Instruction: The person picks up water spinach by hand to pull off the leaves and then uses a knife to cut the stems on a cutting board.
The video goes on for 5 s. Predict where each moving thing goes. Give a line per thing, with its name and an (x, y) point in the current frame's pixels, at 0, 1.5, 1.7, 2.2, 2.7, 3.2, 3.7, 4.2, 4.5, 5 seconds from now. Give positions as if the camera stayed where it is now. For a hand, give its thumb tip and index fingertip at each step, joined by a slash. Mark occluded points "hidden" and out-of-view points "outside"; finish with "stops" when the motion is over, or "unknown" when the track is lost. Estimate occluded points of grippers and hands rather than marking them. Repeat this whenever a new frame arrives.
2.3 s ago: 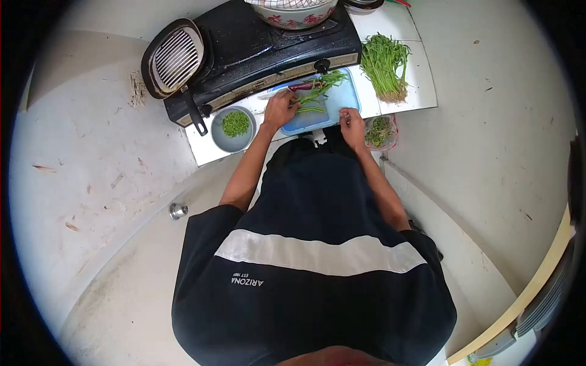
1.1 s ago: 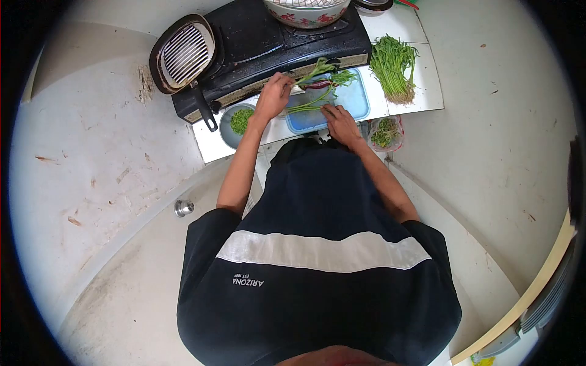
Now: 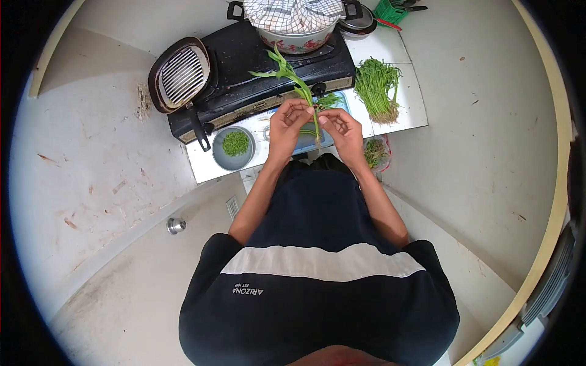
water spinach stalk with root: (306, 94) (315, 127) (312, 127) (310, 117) (301, 119) (289, 109) (327, 100) (336, 108) stops
left hand: (311, 111)/(309, 104) (312, 126)/(315, 123) (314, 126)/(315, 124) (328, 126)/(320, 119) (314, 129)/(312, 124) (295, 118)/(297, 110) (324, 113)/(331, 99) (338, 119)/(340, 109) (327, 124)/(327, 118) (333, 121)/(332, 115)
right hand: (320, 121)/(317, 116) (342, 119)/(340, 119) (336, 119)/(334, 119) (332, 121)/(329, 120) (343, 114)/(342, 112) (334, 101)/(335, 97) (330, 112)/(326, 109) (338, 119)/(336, 118) stops

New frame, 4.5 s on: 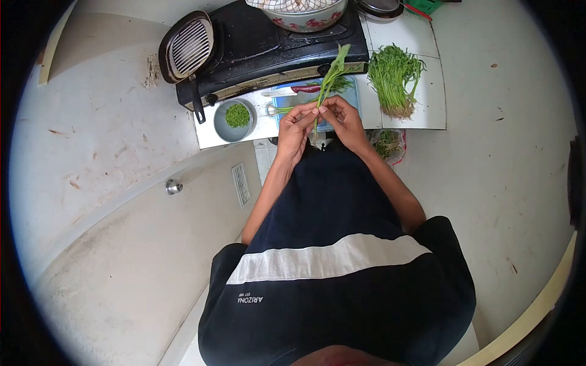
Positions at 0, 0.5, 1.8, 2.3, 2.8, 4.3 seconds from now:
water spinach stalk with root: (320, 99) (325, 96) (313, 95) (335, 97) (327, 99) (320, 104)
left hand: (314, 112)/(317, 105) (321, 109)/(323, 102) (311, 106)/(311, 100) (330, 109)/(330, 103) (323, 109)/(324, 105) (318, 112)/(318, 108)
right hand: (322, 109)/(321, 108) (326, 108)/(325, 108) (316, 104)/(313, 98) (334, 104)/(336, 103) (330, 106)/(334, 105) (341, 108)/(343, 106)

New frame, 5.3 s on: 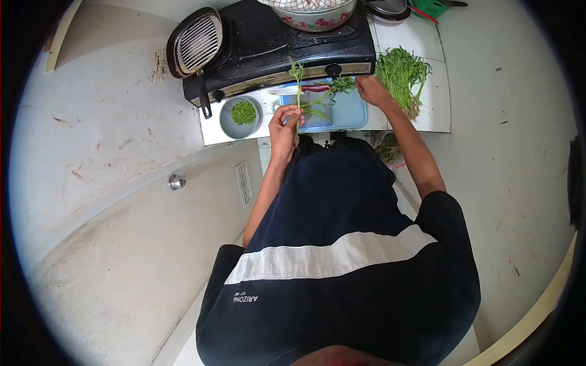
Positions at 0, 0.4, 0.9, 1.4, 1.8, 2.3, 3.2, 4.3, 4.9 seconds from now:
water spinach stalk with root: (299, 102) (305, 97) (314, 93) (319, 103) (319, 107) (306, 103) (294, 111) (315, 105) (323, 102)
left hand: (299, 112)/(298, 107) (305, 107)/(303, 104) (313, 102)/(310, 99) (317, 111)/(315, 106) (316, 115)/(315, 110) (305, 110)/(305, 106) (293, 116)/(293, 112) (314, 112)/(313, 108) (322, 109)/(322, 103)
right hand: (361, 87)/(359, 84) (360, 87)/(359, 84) (342, 90)/(343, 87) (324, 100)/(326, 100) (322, 104)/(325, 106) (351, 100)/(354, 98) (361, 88)/(359, 84) (329, 95)/(325, 91) (326, 102)/(327, 98)

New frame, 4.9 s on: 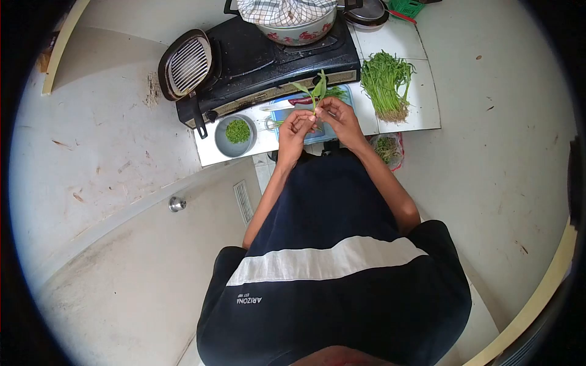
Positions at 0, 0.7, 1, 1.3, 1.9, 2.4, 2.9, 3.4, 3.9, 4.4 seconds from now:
water spinach stalk with root: (314, 112) (315, 115) (318, 117) (307, 117) (295, 117) (301, 113) (314, 113) (316, 116) (319, 118) (300, 117)
left hand: (314, 119)/(313, 114) (317, 122)/(315, 119) (318, 124)/(318, 121) (306, 119)/(310, 117) (292, 116)/(296, 110) (298, 113)/(302, 110) (311, 116)/(313, 112) (313, 118)/(316, 115) (316, 119)/(320, 117) (299, 117)/(301, 115)
right hand: (317, 112)/(317, 108) (318, 117)/(315, 115) (319, 118)/(316, 118) (330, 112)/(331, 112) (351, 97)/(349, 93) (312, 107)/(311, 105) (318, 111)/(319, 110) (320, 114)/(318, 114) (325, 113)/(320, 118) (343, 109)/(342, 108)

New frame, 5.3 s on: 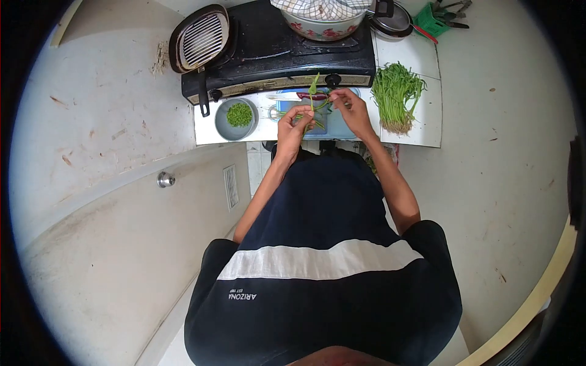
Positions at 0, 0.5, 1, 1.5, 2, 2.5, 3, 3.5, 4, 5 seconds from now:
water spinach stalk with root: (311, 108) (329, 114) (329, 115) (332, 117) (312, 114) (307, 114) (305, 111) (324, 113) (306, 119) (298, 112)
left hand: (311, 114)/(312, 109) (325, 119)/(325, 114) (324, 120)/(324, 116) (328, 120)/(327, 115) (317, 116)/(316, 111) (314, 117)/(313, 112) (311, 112)/(313, 106) (328, 117)/(329, 111) (309, 120)/(312, 115) (286, 114)/(285, 107)
right hand: (332, 100)/(332, 95) (329, 110)/(331, 109) (330, 111)/(330, 110) (336, 110)/(329, 114) (353, 110)/(356, 110) (355, 104)/(353, 99) (339, 102)/(341, 101) (340, 105)/(336, 108) (344, 109)/(345, 111) (323, 119)/(322, 110)

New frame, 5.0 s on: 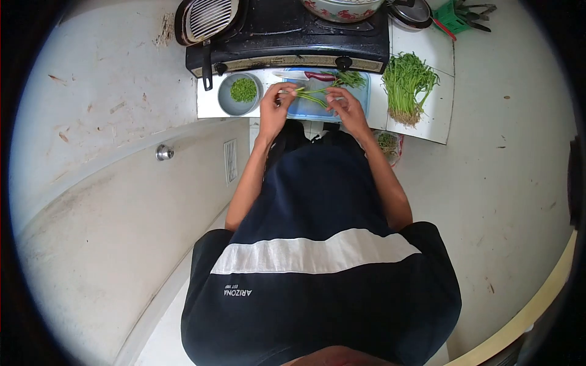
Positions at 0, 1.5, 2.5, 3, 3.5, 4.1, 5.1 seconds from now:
leafy water spinach stalk: (335, 84) (335, 84) (335, 84) (335, 84) (312, 86) (312, 87) (309, 69)
left hand: (292, 93)/(291, 86) (282, 100)/(278, 98) (281, 102)/(278, 92) (289, 93)/(289, 88) (305, 91)/(305, 89) (308, 96)/(306, 91) (300, 73)/(303, 73)
right hand: (330, 101)/(330, 92) (321, 110)/(323, 108) (317, 119)/(322, 116) (320, 122)/(324, 118) (329, 129)/(335, 125) (324, 116)/(330, 109) (337, 107)/(342, 99)

